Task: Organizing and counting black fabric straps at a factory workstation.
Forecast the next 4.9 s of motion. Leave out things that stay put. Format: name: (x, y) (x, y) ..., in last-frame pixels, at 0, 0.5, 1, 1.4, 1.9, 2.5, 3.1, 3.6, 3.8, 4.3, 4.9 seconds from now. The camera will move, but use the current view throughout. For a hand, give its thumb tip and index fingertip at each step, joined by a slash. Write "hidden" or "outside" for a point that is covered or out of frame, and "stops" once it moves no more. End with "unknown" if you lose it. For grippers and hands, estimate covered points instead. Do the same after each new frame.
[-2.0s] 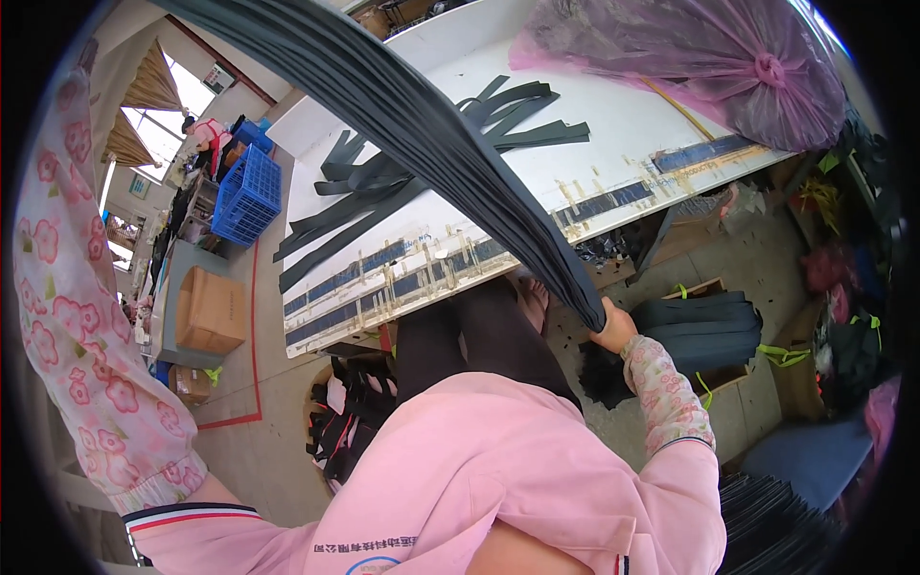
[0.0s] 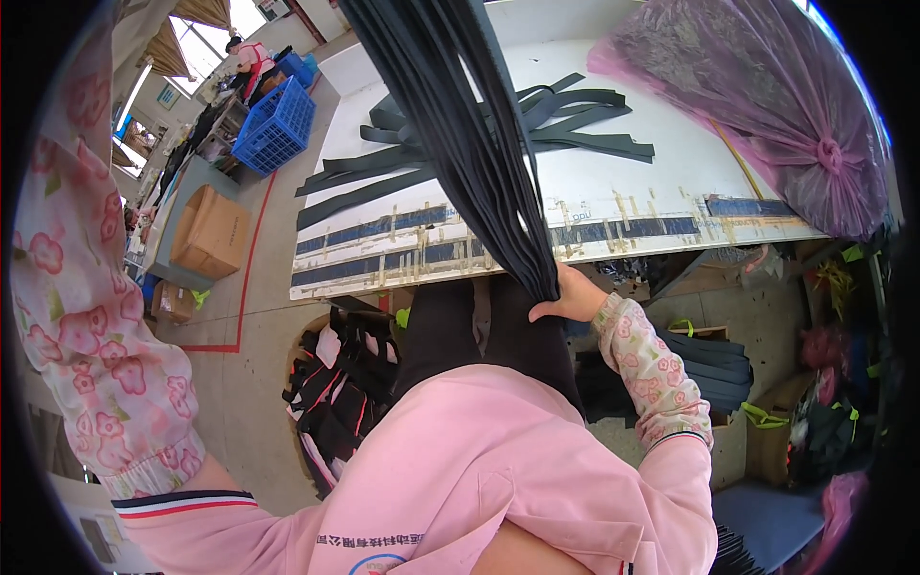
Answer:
bundle of long black fabric straps: (453, 101) (474, 109) (386, 200) (445, 236) (461, 247) (430, 254) (404, 263) (371, 265) stops
right hand: (534, 316)/(525, 264) (600, 304)/(603, 265) (650, 318)/(653, 296) (722, 248)/(715, 223) (711, 236)/(704, 218) (531, 260)/(511, 222) (535, 254)/(520, 226) (340, 264)/(339, 250) (345, 269)/(342, 258) (336, 264)/(332, 248) (335, 267)/(333, 252)

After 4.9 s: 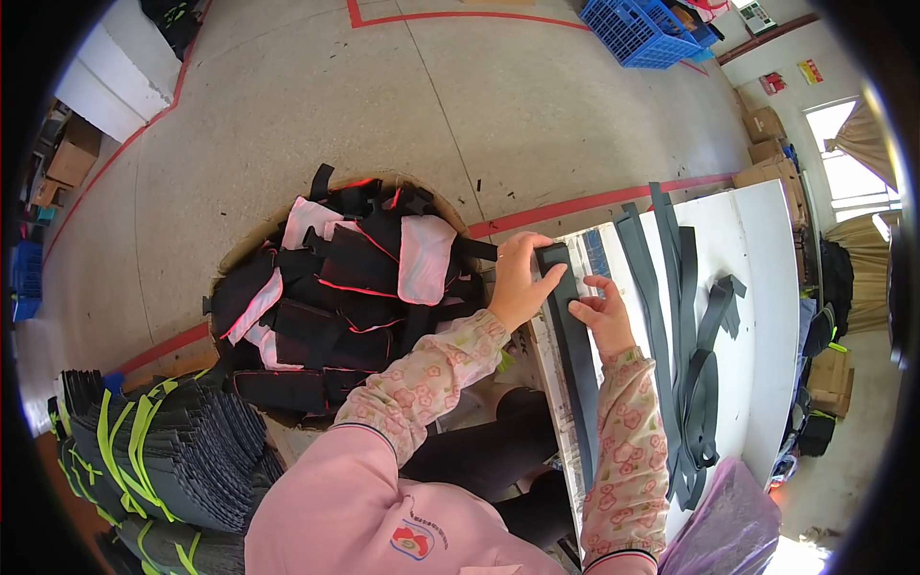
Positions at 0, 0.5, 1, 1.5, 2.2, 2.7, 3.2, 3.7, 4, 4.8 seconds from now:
bundle of long black fabric straps: (584, 395) (563, 298) (560, 290) (584, 409) (588, 459) (591, 477) (589, 508) stops
left hand: (561, 270)/(548, 245) (559, 270)/(550, 245) (558, 267)/(552, 244) (560, 289)/(569, 275) (552, 282)/(551, 267) (568, 444)/(580, 447) (560, 429)/(574, 431) (559, 419)/(573, 422) stops
right hand: (571, 306)/(586, 281) (556, 305)/(569, 278) (556, 303)/(565, 275) (542, 306)/(547, 287) (579, 506)/(599, 496) (577, 504)/(600, 495) (572, 571)/(603, 561) (575, 573)/(589, 568) (580, 572)/(598, 571) (579, 571)/(598, 560)

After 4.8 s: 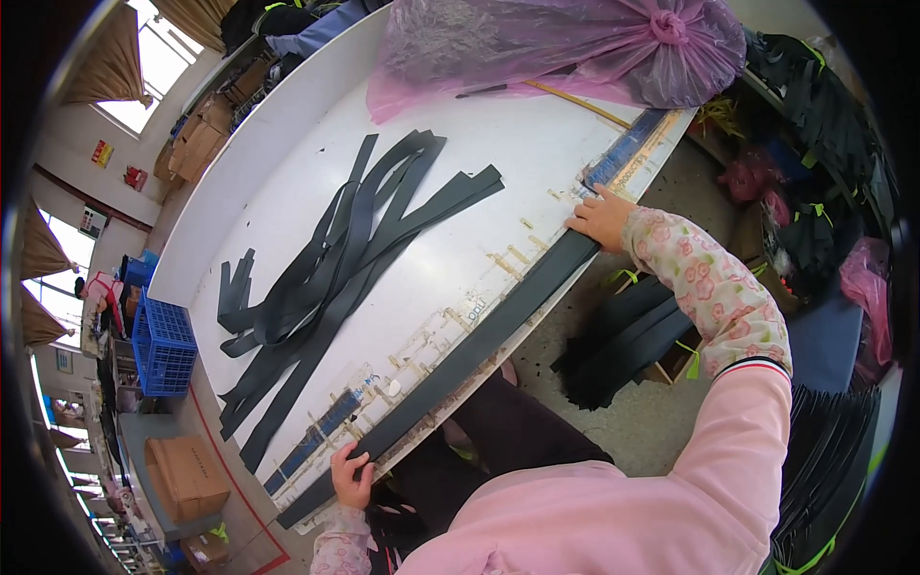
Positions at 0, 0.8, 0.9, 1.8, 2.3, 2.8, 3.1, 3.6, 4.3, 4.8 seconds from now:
bundle of long black fabric straps: (454, 368) (452, 366) (452, 367) (450, 359) (433, 371) (411, 368) (433, 372) (409, 411) (378, 441) (376, 442)
small white tailor's chalk: (394, 387) (394, 387) (394, 387) hidden hidden hidden hidden (416, 363) (406, 424) (402, 408)
right hand: (601, 243)/(572, 225) (588, 225)/(569, 219) (589, 225)/(570, 220) (521, 254)/(530, 236) (487, 351)/(479, 303) unknown

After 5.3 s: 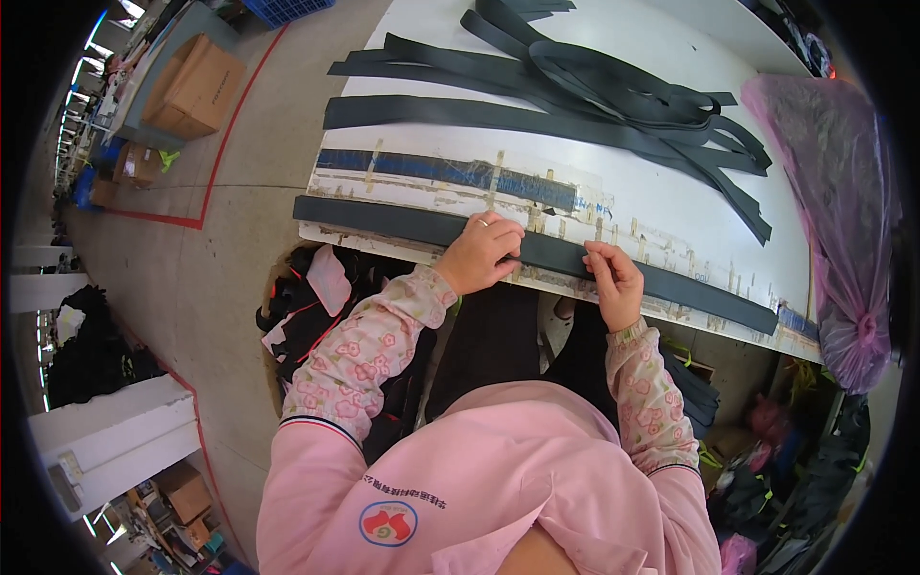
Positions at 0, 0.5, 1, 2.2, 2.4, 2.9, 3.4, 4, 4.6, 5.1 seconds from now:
bundle of long black fabric straps: (546, 252) (549, 249) (534, 245) (599, 262) (603, 265) (605, 264) (619, 269) (581, 259) (542, 246) (571, 256)
small white tailor's chalk: (588, 259) (586, 260) (542, 259) (645, 286) (653, 291) (645, 291) hidden hidden (532, 261) (641, 279)
left hand: (514, 265)/(509, 257) (516, 263)/(515, 254) (520, 265)/(523, 257) (504, 261)/(505, 250) (502, 259)/(504, 250) (502, 258)/(503, 249) (494, 255)/(496, 246) (486, 235)/(490, 226) (518, 255)/(523, 239) (517, 256)/(521, 241)
right hand: (594, 256)/(589, 247) (590, 257)/(586, 247) (541, 262)/(545, 254) (648, 290)/(651, 285) (653, 293)/(654, 289) (648, 291)/(649, 290) (638, 287)/(636, 285) (613, 256)/(619, 216) (534, 263)/(536, 258) (640, 277)/(641, 276)

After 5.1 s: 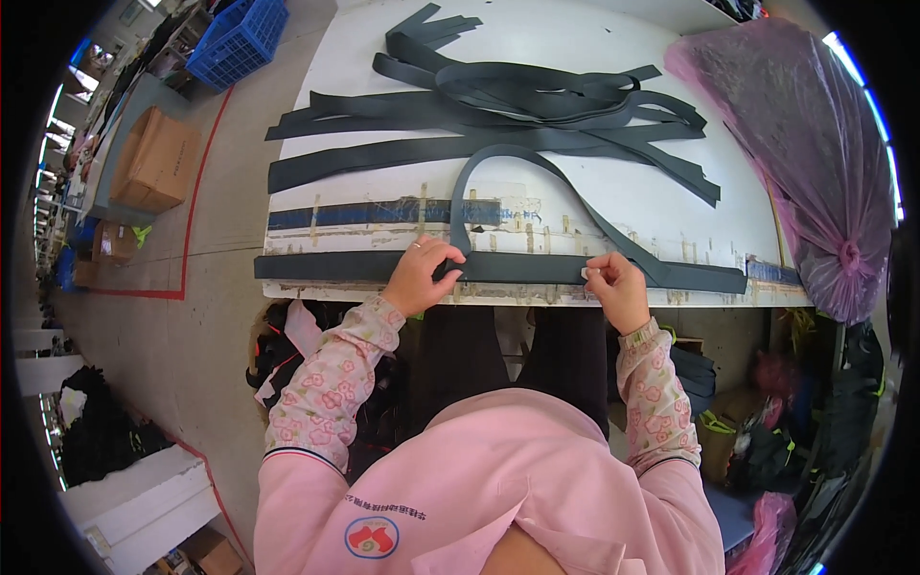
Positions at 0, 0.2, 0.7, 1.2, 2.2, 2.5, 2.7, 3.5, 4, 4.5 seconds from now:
bundle of long black fabric straps: (510, 267) (528, 269) (541, 267) (514, 261) (481, 264) (507, 268) (527, 268) (532, 268) (513, 268) (480, 264)
small white tailor's chalk: (586, 273) (597, 285) (599, 284) (559, 282) (474, 278) (580, 272) (598, 281) (567, 282) (518, 280) (473, 278)
left hand: (459, 278)/(459, 263) (458, 283)/(454, 263) (457, 283)/(452, 262) (443, 270)/(441, 241) (465, 276)/(466, 262) (460, 276)/(463, 262) (462, 283)/(458, 263) (448, 281)/(445, 261) (443, 267)/(460, 254) (462, 276)/(471, 260)
right hand: (585, 272)/(586, 271) (601, 283)/(603, 281) (603, 283)/(603, 279) (543, 252)/(545, 215) (479, 279)/(481, 274) (579, 270)/(580, 270) (606, 278)/(607, 278) (571, 288)/(570, 282) (546, 230)/(553, 207) (477, 280)/(479, 277)

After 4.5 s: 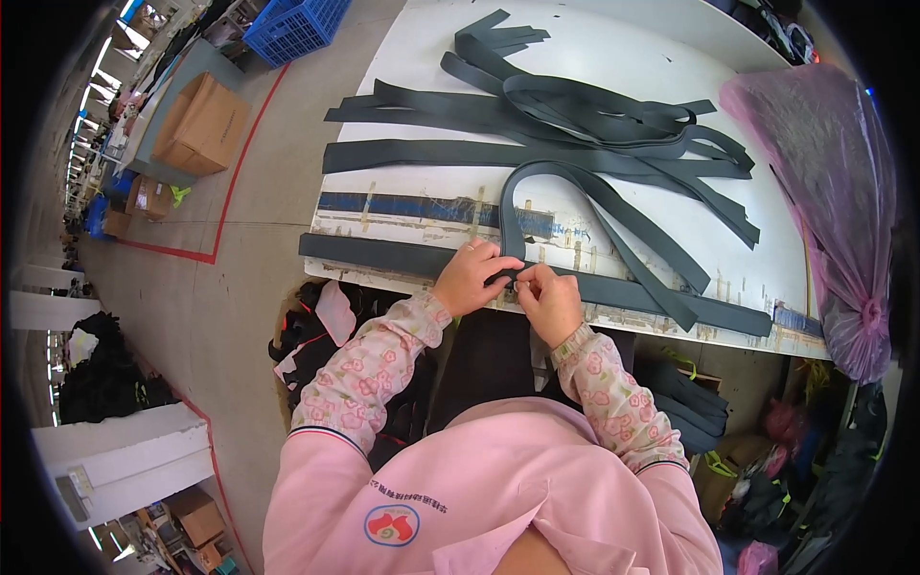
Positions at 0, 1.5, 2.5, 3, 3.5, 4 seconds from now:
bundle of long black fabric straps: (526, 272) (572, 283) (525, 271) (520, 271) (518, 274) (556, 281)
small white tailor's chalk: (517, 285) (601, 310) (551, 292) (524, 283) (522, 285) (644, 299)
right hand: (521, 287)/(524, 284) (605, 317)/(603, 305) (528, 285)/(527, 271) (528, 292)/(530, 278) (525, 290)/(526, 280) (645, 303)/(644, 296)

